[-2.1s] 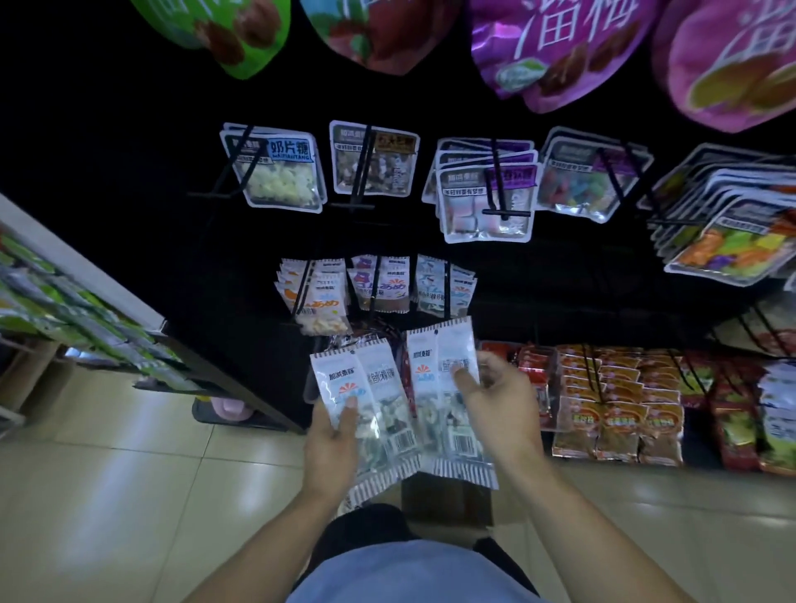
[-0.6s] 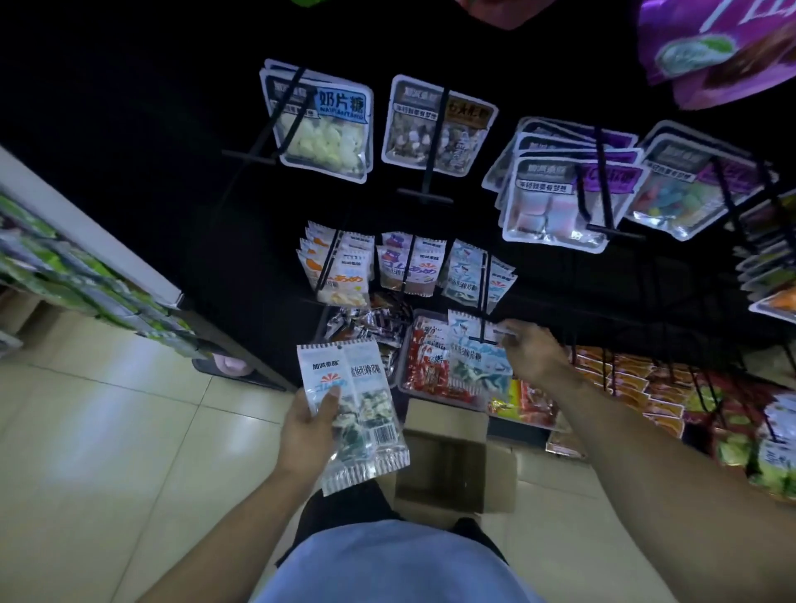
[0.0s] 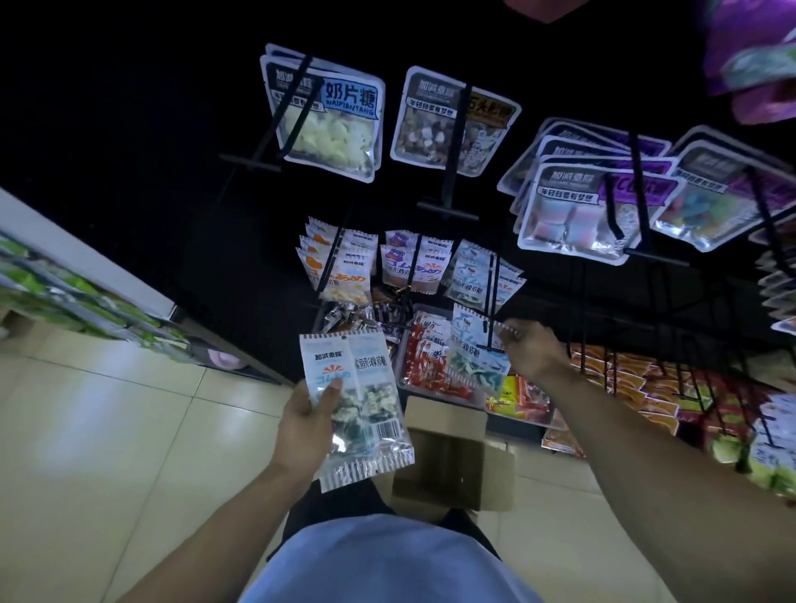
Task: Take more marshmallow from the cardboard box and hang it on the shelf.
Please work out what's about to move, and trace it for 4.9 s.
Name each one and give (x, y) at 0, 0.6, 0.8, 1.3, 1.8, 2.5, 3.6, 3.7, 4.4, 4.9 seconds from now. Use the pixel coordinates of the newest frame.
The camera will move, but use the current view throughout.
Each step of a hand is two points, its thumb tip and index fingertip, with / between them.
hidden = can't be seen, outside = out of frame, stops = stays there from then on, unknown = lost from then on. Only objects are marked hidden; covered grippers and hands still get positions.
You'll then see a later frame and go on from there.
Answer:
light blue marshmallow packet: (478, 351) (474, 289) (477, 291) (477, 291) (477, 291) (477, 291) (477, 291) (477, 291) hidden hidden
light blue marshmallow packet: (357, 408) (363, 399) (384, 396) (467, 389) (452, 415) (513, 373) (474, 360) (479, 356) (472, 305) (471, 296)
left hand: (336, 381)/(338, 376) (347, 365)/(351, 360) (366, 367)/(373, 363) (523, 401)/(474, 335) (482, 426)/(479, 418) (437, 408)/(436, 340) (405, 404)/(419, 369) (406, 403)/(418, 371) (406, 403)/(415, 373) (403, 399)/(412, 365)
right hand: (498, 325)/(494, 336) (520, 298)/(519, 290) (523, 334)/(539, 315) (523, 380)/(493, 373) (534, 395)/(528, 382) (539, 361)/(536, 360) (502, 339)/(511, 333) (502, 337)/(508, 336) (514, 306)/(504, 298) (517, 305)/(512, 299)

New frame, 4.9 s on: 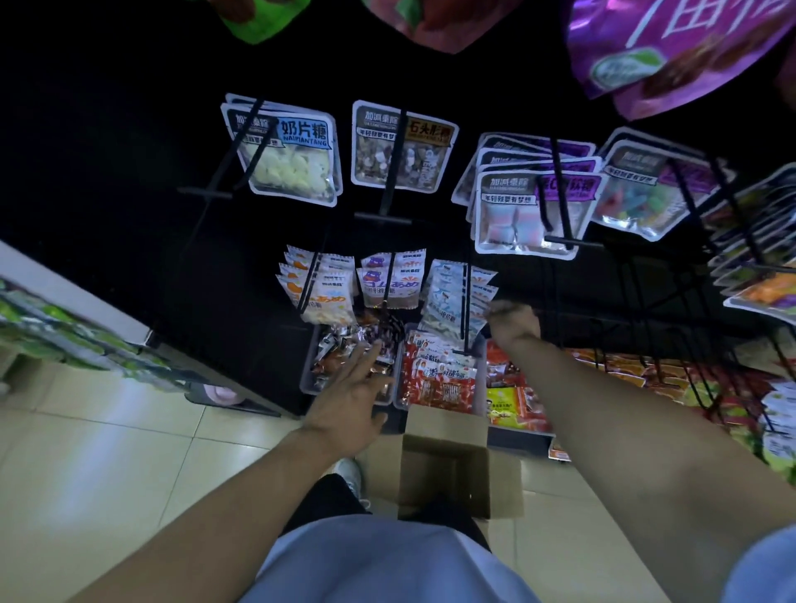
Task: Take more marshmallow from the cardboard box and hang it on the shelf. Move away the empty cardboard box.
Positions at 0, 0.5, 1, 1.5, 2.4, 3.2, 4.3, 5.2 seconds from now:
open brown cardboard box: (444, 472) (444, 472) (444, 472) (444, 472) (366, 526) outside outside outside
left hand: (385, 411)/(392, 377) (386, 535)/(387, 493) (372, 580)/(375, 536) (387, 551)/(378, 526) (363, 582)/(347, 562) outside outside outside
right hand: (491, 310)/(488, 306) (510, 346)/(505, 326) (484, 501)/(482, 481) (473, 526)/(472, 505) (391, 497)/(389, 496) outside outside outside

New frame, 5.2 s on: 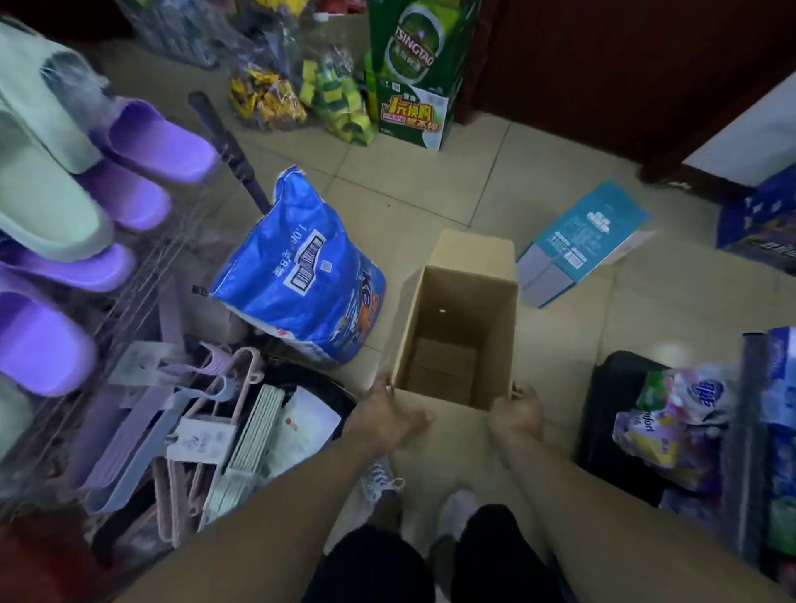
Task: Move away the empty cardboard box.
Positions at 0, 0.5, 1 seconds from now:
open brown cardboard box: (455, 338) (423, 313) (406, 299)
left hand: (432, 413)/(391, 374) (401, 360)/(379, 329) (375, 345)/(357, 313)
right hand: (501, 405)/(505, 390) (447, 353)/(448, 341) (420, 341)/(429, 334)

